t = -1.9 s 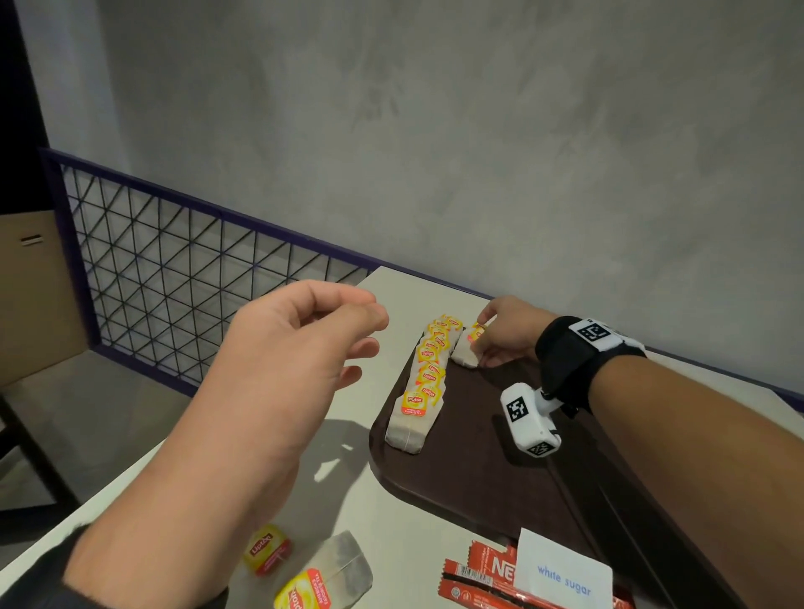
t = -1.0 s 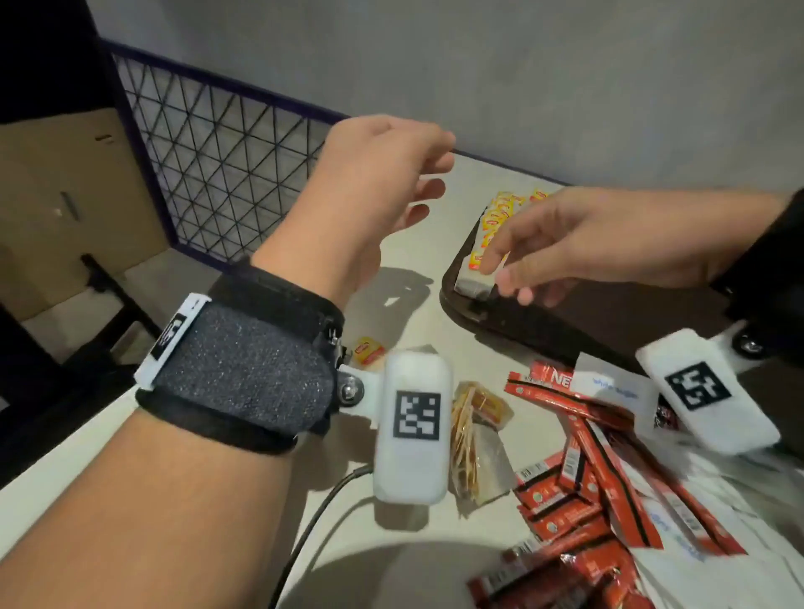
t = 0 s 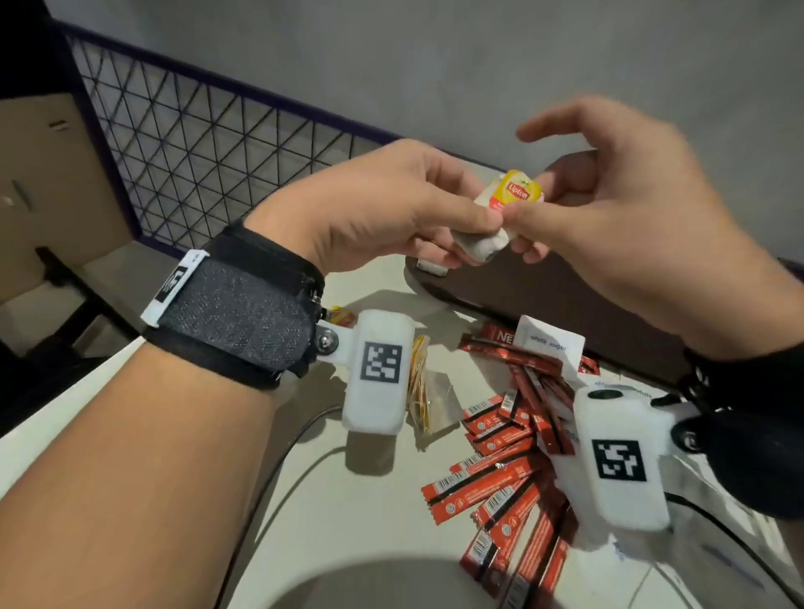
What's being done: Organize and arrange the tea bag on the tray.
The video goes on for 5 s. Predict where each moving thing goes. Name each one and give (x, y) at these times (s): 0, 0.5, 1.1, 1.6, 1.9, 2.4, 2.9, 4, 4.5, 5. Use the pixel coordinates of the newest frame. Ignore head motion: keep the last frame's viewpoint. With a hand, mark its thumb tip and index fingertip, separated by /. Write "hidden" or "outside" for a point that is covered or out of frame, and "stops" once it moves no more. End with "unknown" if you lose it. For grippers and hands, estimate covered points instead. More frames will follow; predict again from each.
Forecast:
Lipton tea bag with yellow tag: (498, 216) (449, 142) (513, 197) (531, 199) (524, 179) (528, 168) (528, 180) (546, 191) (545, 188) (525, 183)
Lipton tea bag with yellow tag: (435, 402) (467, 334) (507, 249) (533, 245) (532, 223) (539, 219) (531, 227) (550, 211) (537, 209) (521, 193)
left hand: (497, 227)/(493, 224) (447, 156)/(449, 157) (504, 218)/(506, 213) (533, 216)/(537, 217) (525, 174)/(539, 190) (543, 160)/(548, 183) (533, 181)/(535, 202) (558, 148)/(574, 184) (542, 172)/(559, 180) (418, 98)/(418, 97)
right hand: (497, 212)/(517, 145) (427, 411)/(457, 419) (522, 241)/(545, 253) (553, 207)/(568, 214) (570, 182)/(578, 166) (575, 176)/(571, 153) (572, 176)/(571, 173) (589, 151)/(588, 139) (573, 164)/(565, 172) (529, 186)/(541, 174)

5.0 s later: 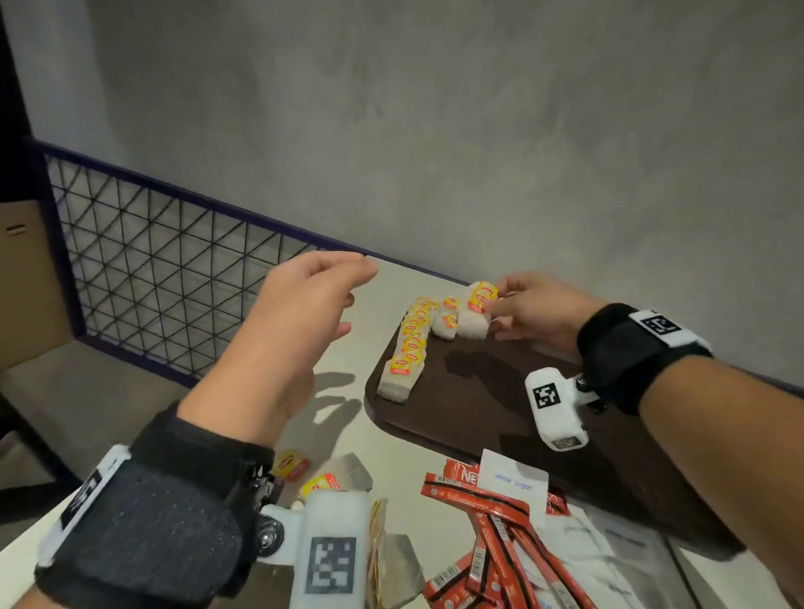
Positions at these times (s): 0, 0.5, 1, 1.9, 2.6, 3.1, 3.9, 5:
Lipton tea bag with yellow tag: (476, 309) (446, 329) (442, 328) (441, 327) (442, 327) (443, 323) hidden hidden
Lipton tea bag with yellow tag: (474, 319) (445, 336) (440, 335) (439, 335) (440, 335) (441, 330) hidden hidden
small bunch of Lipton tea bags: hidden hidden hidden hidden hidden hidden (393, 558) (473, 382)
left hand: (373, 260)/(374, 257) (363, 267)/(365, 265) (357, 271)/(360, 272) (365, 284)/(367, 285) (366, 281)/(370, 282) (368, 280)/(370, 280) (362, 268)/(358, 273) (500, 361)/(482, 343)
right hand: (480, 314)/(489, 305) (454, 336)/(454, 331) (444, 336)/(449, 329) (455, 331)/(453, 330) (452, 318)/(456, 324) (437, 344)/(452, 326) (424, 360)/(429, 357) (499, 359)/(504, 348)

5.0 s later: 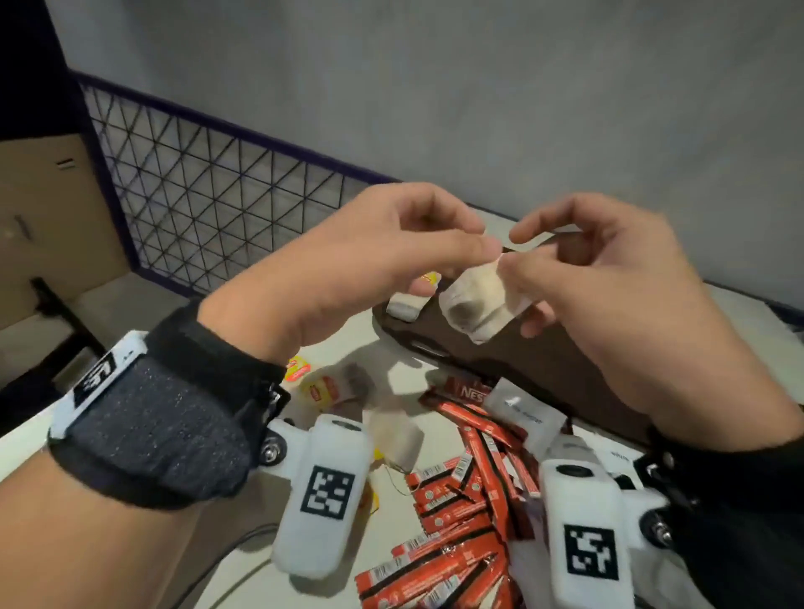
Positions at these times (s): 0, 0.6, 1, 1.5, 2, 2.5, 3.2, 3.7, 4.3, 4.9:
small bunch of Lipton tea bags: (484, 299) (481, 275) (494, 282) (507, 276) (509, 279) (505, 253) (460, 266) (459, 260) (441, 273) hidden
Lipton tea bag with loose string: (394, 439) (394, 439) (394, 439) (394, 439) (394, 439) (394, 439) (394, 439) (394, 439) (371, 428) (463, 334)
left hand: (499, 256)/(485, 242) (493, 268)/(526, 270) (495, 234)/(527, 258) (520, 258)/(544, 251) (506, 296)/(522, 218) (361, 196)/(358, 171) (351, 199)/(357, 185) (349, 197)/(354, 179) (333, 185)/(341, 175) (468, 267)/(481, 308)
right hand: (505, 262)/(511, 248) (530, 237)/(531, 218) (534, 238)/(542, 236) (520, 240)/(530, 226) (516, 250)/(516, 251) (514, 257)/(523, 243) (466, 267)/(473, 258) (463, 260)/(469, 254) (368, 428)/(347, 405) (487, 333)/(487, 324)

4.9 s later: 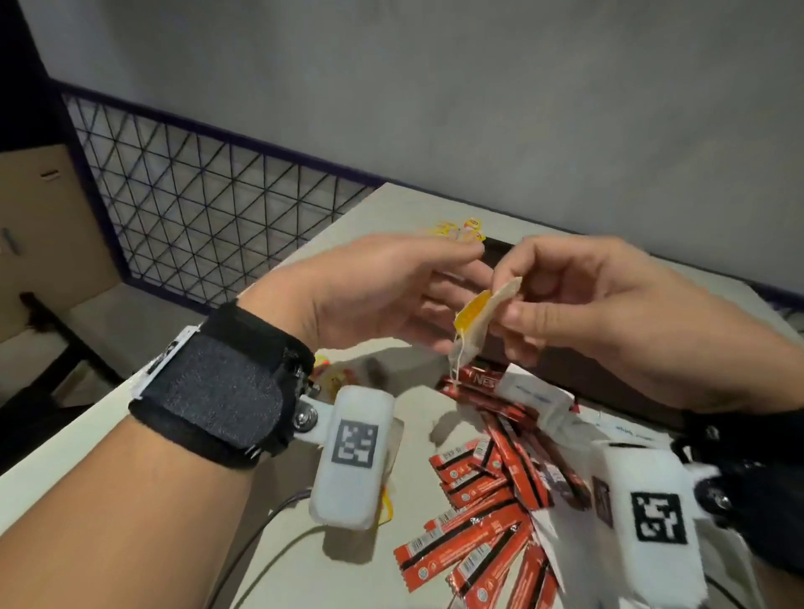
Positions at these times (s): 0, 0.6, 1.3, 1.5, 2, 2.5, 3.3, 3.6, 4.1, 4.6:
Lipton tea bag with loose string: (481, 320) (577, 272) outside outside outside outside outside (803, 149) outside outside
left hand: (479, 259)/(491, 298) (552, 277)/(546, 287) outside outside outside outside outside/(803, 160) outside/(801, 171) outside/(795, 105) outside
right hand: (505, 318)/(503, 310) (614, 226)/(591, 234) outside outside outside outside outside outside outside outside

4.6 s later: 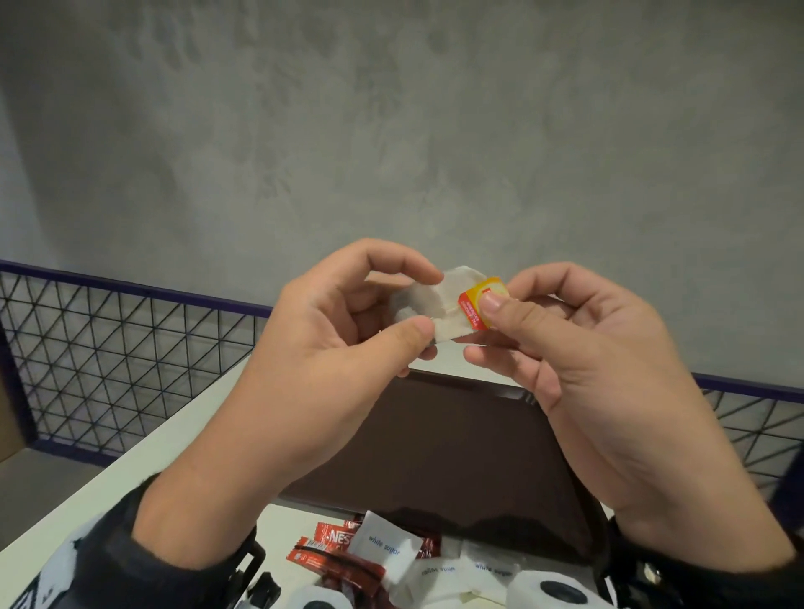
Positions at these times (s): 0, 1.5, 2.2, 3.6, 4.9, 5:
Lipton tea bag with loose string: (446, 305) (444, 310) (445, 312) (365, 405) (256, 437) (256, 437)
Lipton tea bag with yellow tag: hidden hidden hidden (184, 572) (138, 585) (143, 586)
left hand: (428, 331)/(441, 288) (464, 341)/(447, 313) (449, 323)/(446, 320) (231, 374)/(234, 376) (146, 367)/(145, 368) (134, 366)/(133, 369)
right hand: (492, 304)/(505, 301) (480, 291)/(498, 275) (450, 305)/(464, 287) (363, 393)/(367, 390) (151, 572)/(161, 539) (149, 587)/(157, 536)

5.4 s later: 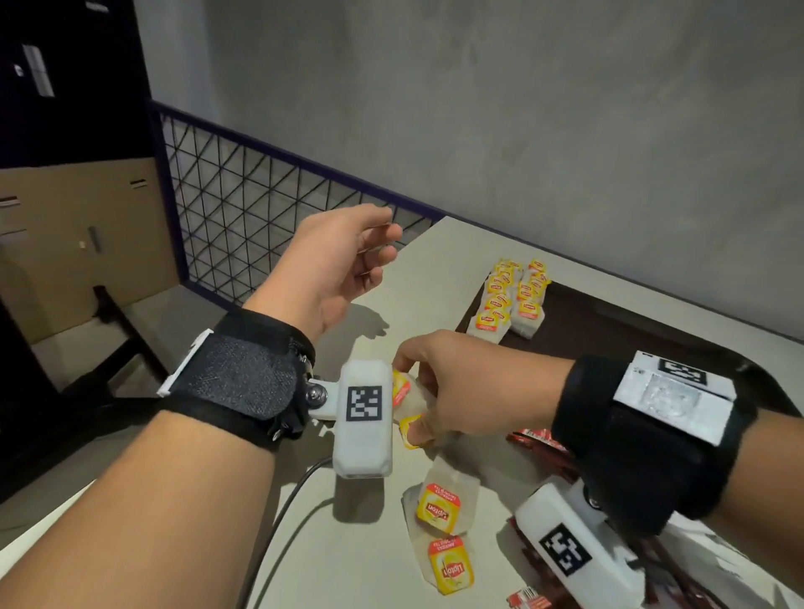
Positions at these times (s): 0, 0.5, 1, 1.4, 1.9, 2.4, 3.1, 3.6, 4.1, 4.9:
Lipton tea bag with yellow tag: (406, 393) (594, 296) (648, 315) (609, 288) (636, 329) (643, 344) (633, 332) (639, 333) (641, 330) (638, 338)
Lipton tea bag with yellow tag: (415, 428) (587, 356) (644, 392) (683, 391) (655, 343) (657, 352) (639, 342) (639, 342) (639, 339) (628, 349)
left hand: (390, 214)/(388, 217) (567, 277)/(551, 296) (603, 320)/(611, 327) (567, 281)/(574, 286) (596, 313)/(601, 323) (616, 315)/(614, 328) (590, 319)/(598, 326) (600, 319)/(607, 322) (594, 316)/(609, 317) (593, 327)/(607, 323)
right hand: (400, 434)/(387, 379) (567, 343)/(562, 276) (590, 373)/(598, 295) (649, 384)/(615, 319) (659, 314)/(607, 294) (636, 328)/(623, 293) (627, 309)/(620, 315) (628, 307)/(605, 301) (624, 308)/(609, 308) (617, 322)/(614, 330)

